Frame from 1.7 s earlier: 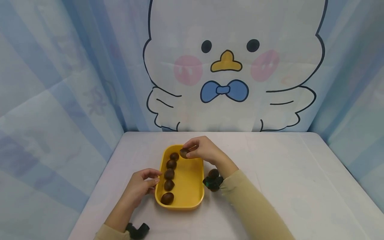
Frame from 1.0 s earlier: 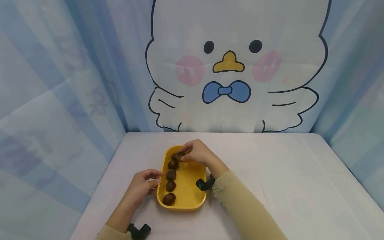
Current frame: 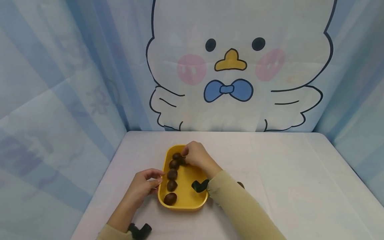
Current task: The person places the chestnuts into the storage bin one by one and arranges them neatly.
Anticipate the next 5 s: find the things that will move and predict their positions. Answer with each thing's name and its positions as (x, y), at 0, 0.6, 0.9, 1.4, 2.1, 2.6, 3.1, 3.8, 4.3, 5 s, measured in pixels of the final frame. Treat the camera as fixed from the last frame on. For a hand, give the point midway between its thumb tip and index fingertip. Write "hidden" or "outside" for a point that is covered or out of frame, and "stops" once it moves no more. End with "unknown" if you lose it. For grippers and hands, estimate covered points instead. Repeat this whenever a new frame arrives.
right hand: (185, 157) (185, 155) (185, 158) (186, 156) (188, 156) (197, 156) (210, 158) (225, 167) (232, 173) (238, 182)

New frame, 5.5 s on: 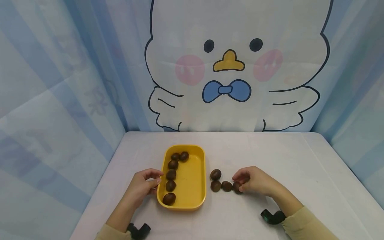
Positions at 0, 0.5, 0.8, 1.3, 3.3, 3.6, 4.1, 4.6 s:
brown chestnut: (238, 187) (239, 187) (238, 187) (238, 184) (201, 161) (196, 158) (187, 157) (181, 160)
right hand: (237, 185) (237, 186) (237, 186) (237, 183) (201, 160) (195, 158) (186, 156) (181, 158)

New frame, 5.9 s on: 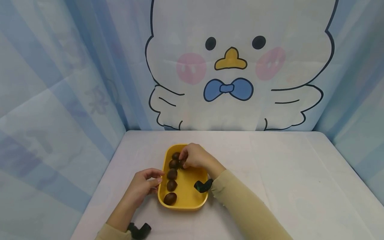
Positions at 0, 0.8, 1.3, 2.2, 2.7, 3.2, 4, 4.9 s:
right hand: (184, 163) (186, 160) (188, 159) (204, 160) (217, 167) (226, 175) (228, 185) (229, 186)

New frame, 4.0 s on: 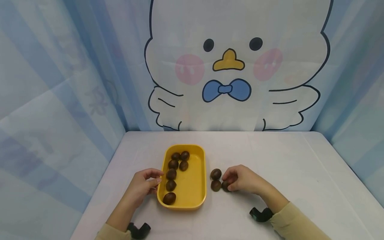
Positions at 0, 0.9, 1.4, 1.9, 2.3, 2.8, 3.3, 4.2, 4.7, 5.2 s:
brown chestnut: (227, 186) (227, 187) (225, 183) (221, 178) (215, 174) (202, 169) (194, 166) (184, 169) (183, 172) (183, 173)
right hand: (226, 185) (227, 185) (225, 182) (220, 177) (214, 173) (202, 168) (193, 165) (184, 169) (183, 172) (182, 173)

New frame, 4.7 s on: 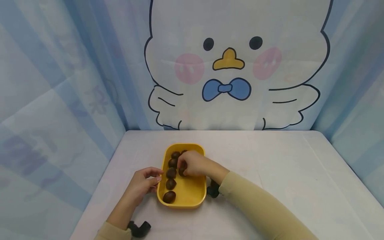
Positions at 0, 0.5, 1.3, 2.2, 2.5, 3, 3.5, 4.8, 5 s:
brown chestnut: (215, 174) (215, 174) (215, 174) (215, 174) (215, 174) (215, 173) (215, 174) (208, 160) (204, 160)
right hand: (183, 171) (182, 172) (190, 163) (211, 161) (217, 163) (217, 171) (216, 173) (207, 160) (203, 159)

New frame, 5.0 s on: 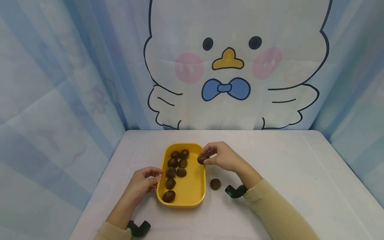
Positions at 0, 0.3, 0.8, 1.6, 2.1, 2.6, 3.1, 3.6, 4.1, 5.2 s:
brown chestnut: (203, 159) (196, 158) (185, 158) (179, 170) (178, 177) (179, 181) stops
right hand: (203, 158) (196, 158) (185, 158) (178, 168) (180, 176) (181, 180) (181, 177) (181, 174) (181, 172) (188, 166)

